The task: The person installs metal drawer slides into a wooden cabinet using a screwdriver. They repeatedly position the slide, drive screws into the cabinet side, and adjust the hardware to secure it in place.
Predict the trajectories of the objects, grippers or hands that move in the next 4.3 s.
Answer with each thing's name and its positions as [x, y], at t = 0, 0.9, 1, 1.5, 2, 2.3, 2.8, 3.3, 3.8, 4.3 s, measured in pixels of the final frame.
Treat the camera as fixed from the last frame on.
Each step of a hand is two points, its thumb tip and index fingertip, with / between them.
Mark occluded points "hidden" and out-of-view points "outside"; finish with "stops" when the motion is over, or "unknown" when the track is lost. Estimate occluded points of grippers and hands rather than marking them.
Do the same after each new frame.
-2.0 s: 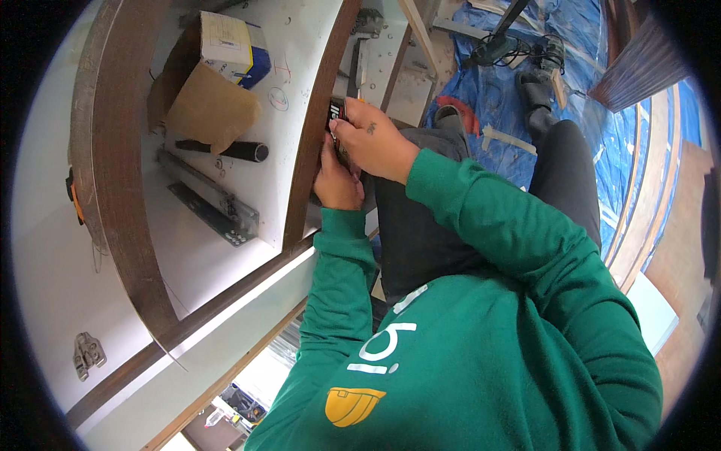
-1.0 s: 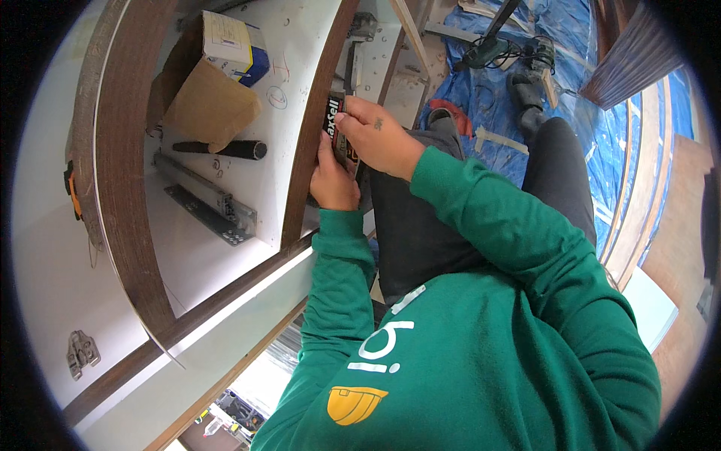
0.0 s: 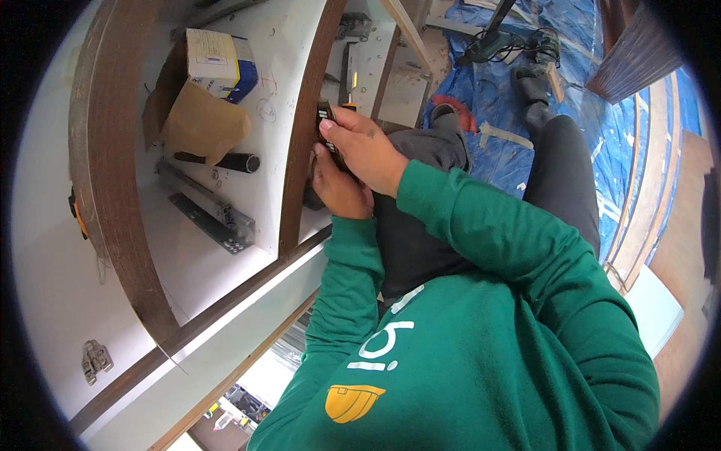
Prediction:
dark flat MaxSell plane blade: [331, 138] [329, 128] [328, 124] [325, 114] [327, 108] [328, 105] [353, 112] [458, 118] [465, 102] [467, 100]
left hand: [319, 144]/[331, 132] [342, 138]/[333, 123] [341, 137]/[331, 122] [360, 143]/[324, 120] [351, 140]/[327, 124] [343, 129]/[324, 114] [345, 119]/[343, 109] [326, 102]/[316, 78] [352, 76]/[342, 59] [325, 93]/[314, 73]
right hand: [320, 124]/[305, 126] [323, 125]/[331, 131] [324, 124]/[329, 130] [322, 119]/[327, 122] [325, 113]/[328, 119] [325, 107]/[329, 114] [350, 91]/[342, 102] [455, 95]/[448, 96] [463, 77]/[454, 79] [462, 74]/[454, 76]

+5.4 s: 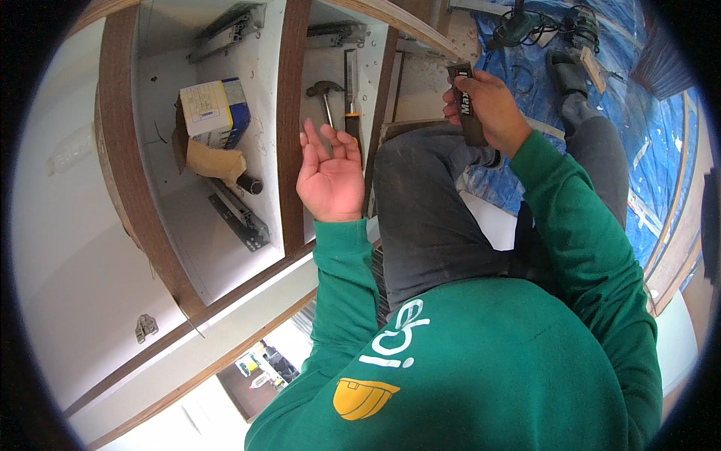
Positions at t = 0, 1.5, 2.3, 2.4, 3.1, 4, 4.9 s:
dark flat MaxSell plane blade: [467, 105] [309, 125] [310, 129] [310, 127] [309, 120] [312, 113] [506, 144]
left hand: [304, 148]/[300, 130] [317, 149]/[329, 135] [330, 147]/[332, 139] [330, 149]/[329, 138] [322, 146]/[329, 131] [311, 138]/[329, 122] [310, 104]/[312, 77]
right hand: [458, 78]/[453, 82] [309, 131]/[302, 126] [308, 130]/[302, 123] [308, 131]/[303, 124] [309, 128]/[303, 120] [310, 114]/[304, 117] [512, 101]/[492, 116]

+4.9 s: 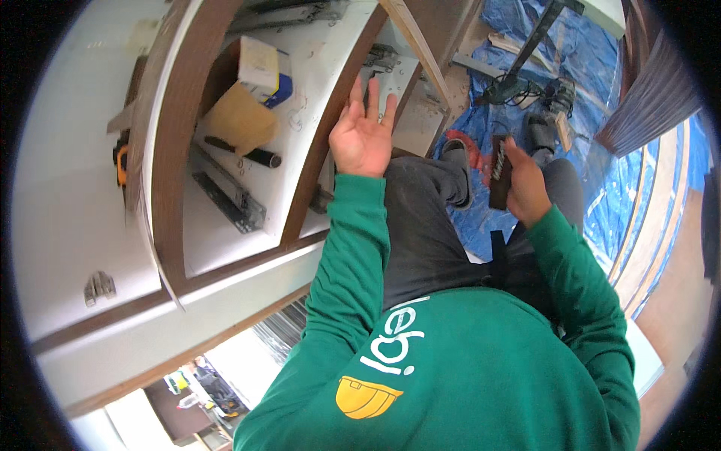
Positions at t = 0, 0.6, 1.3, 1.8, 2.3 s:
dark flat MaxSell plane blade: [499, 173] [521, 201] hidden hidden hidden
left hand: [350, 101]/[354, 80] [347, 125]/[348, 105] [374, 71]/[381, 69] [368, 73]/[386, 73] [374, 118]/[377, 109]
right hand: [509, 139]/[491, 149] [522, 171]/[513, 179] [530, 164]/[528, 179] [527, 175]/[527, 187] [525, 172]/[523, 184]

